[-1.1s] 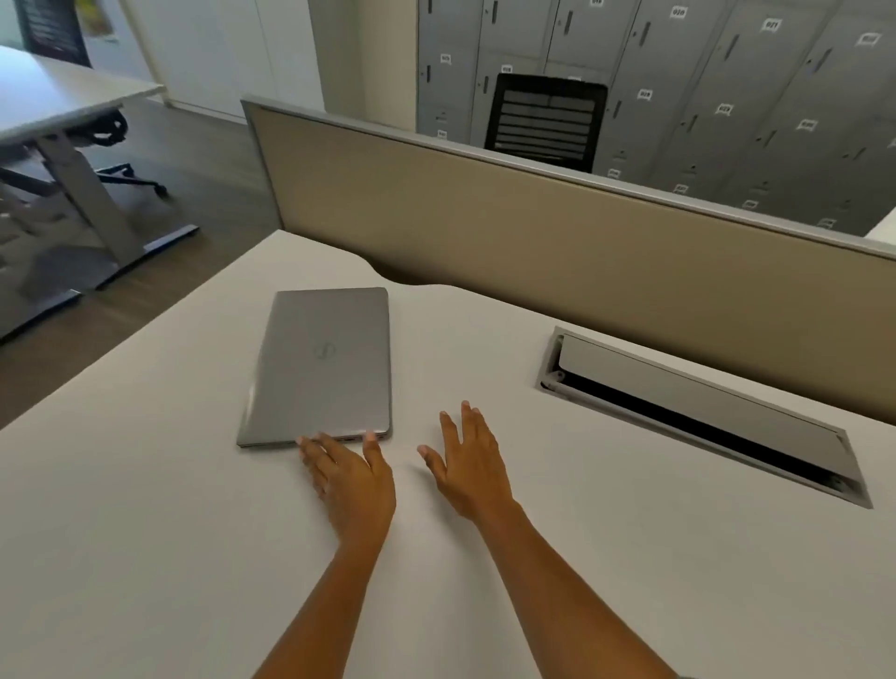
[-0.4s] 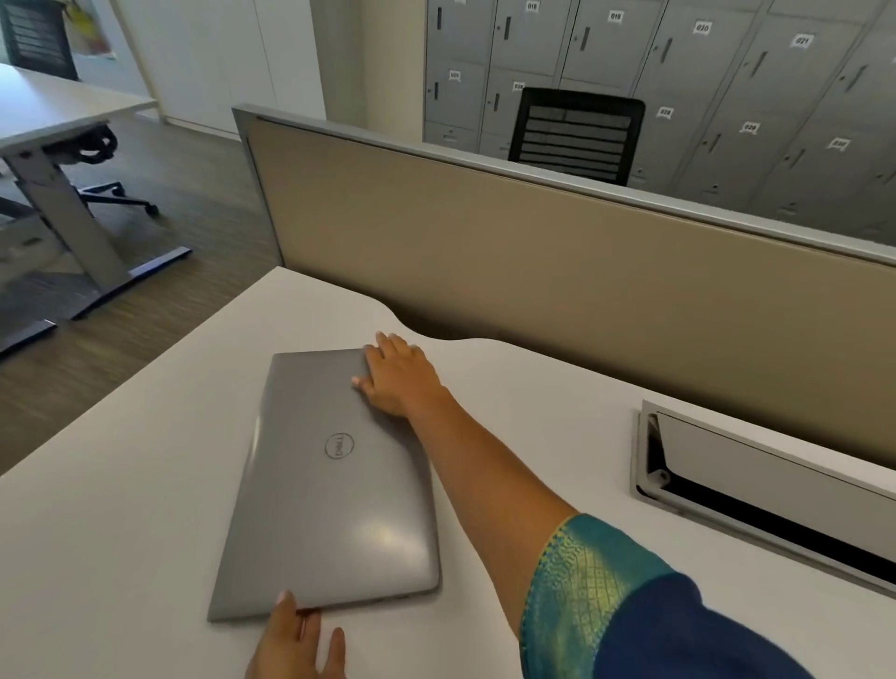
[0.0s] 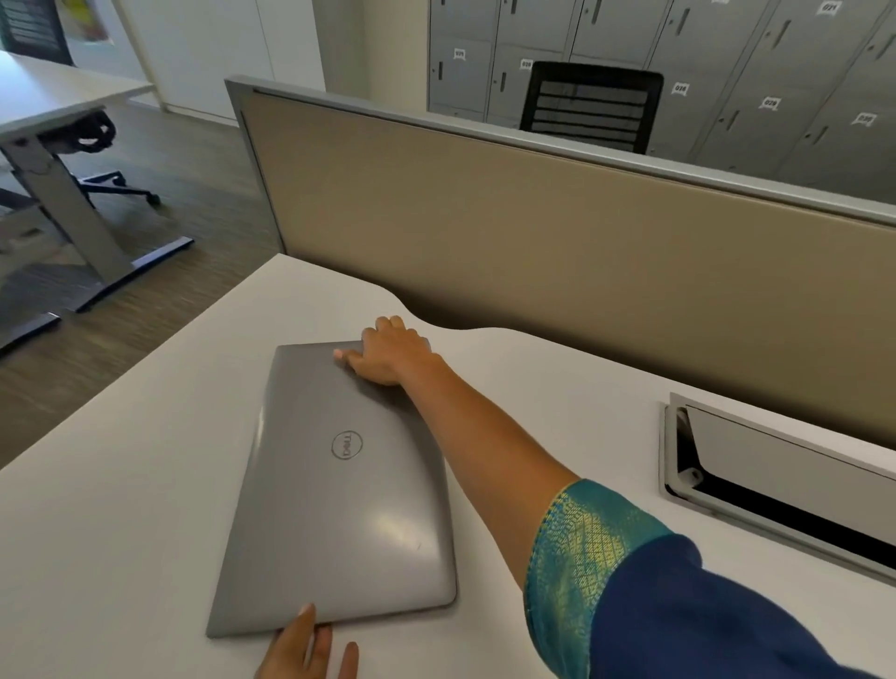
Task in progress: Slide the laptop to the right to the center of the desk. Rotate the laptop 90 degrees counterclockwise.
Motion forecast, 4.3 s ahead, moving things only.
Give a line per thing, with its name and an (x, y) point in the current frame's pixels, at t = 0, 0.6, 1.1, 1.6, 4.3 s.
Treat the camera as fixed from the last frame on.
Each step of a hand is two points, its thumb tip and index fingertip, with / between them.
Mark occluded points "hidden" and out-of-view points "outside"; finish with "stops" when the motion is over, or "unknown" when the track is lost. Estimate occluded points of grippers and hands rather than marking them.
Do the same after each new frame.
silver Dell laptop: (344, 455) (463, 542) outside outside hidden
right hand: (342, 350)/(372, 339) (516, 418)/(552, 429) outside outside unknown

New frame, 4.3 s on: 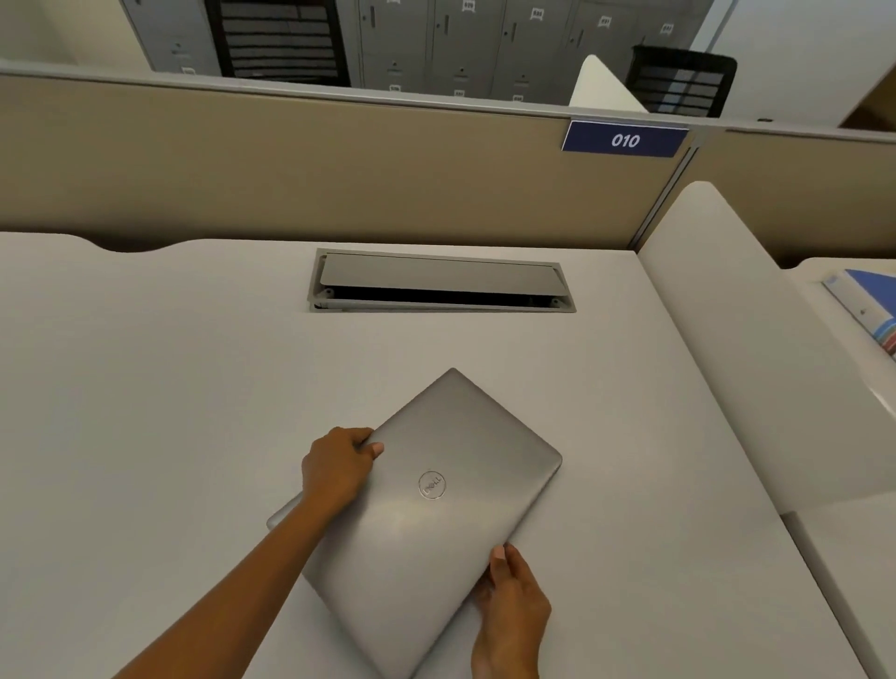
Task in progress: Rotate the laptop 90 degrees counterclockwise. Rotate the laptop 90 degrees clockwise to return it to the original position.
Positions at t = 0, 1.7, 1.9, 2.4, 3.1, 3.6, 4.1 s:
silver Dell laptop: hidden hidden hidden hidden (417, 475) (435, 495) (435, 497)

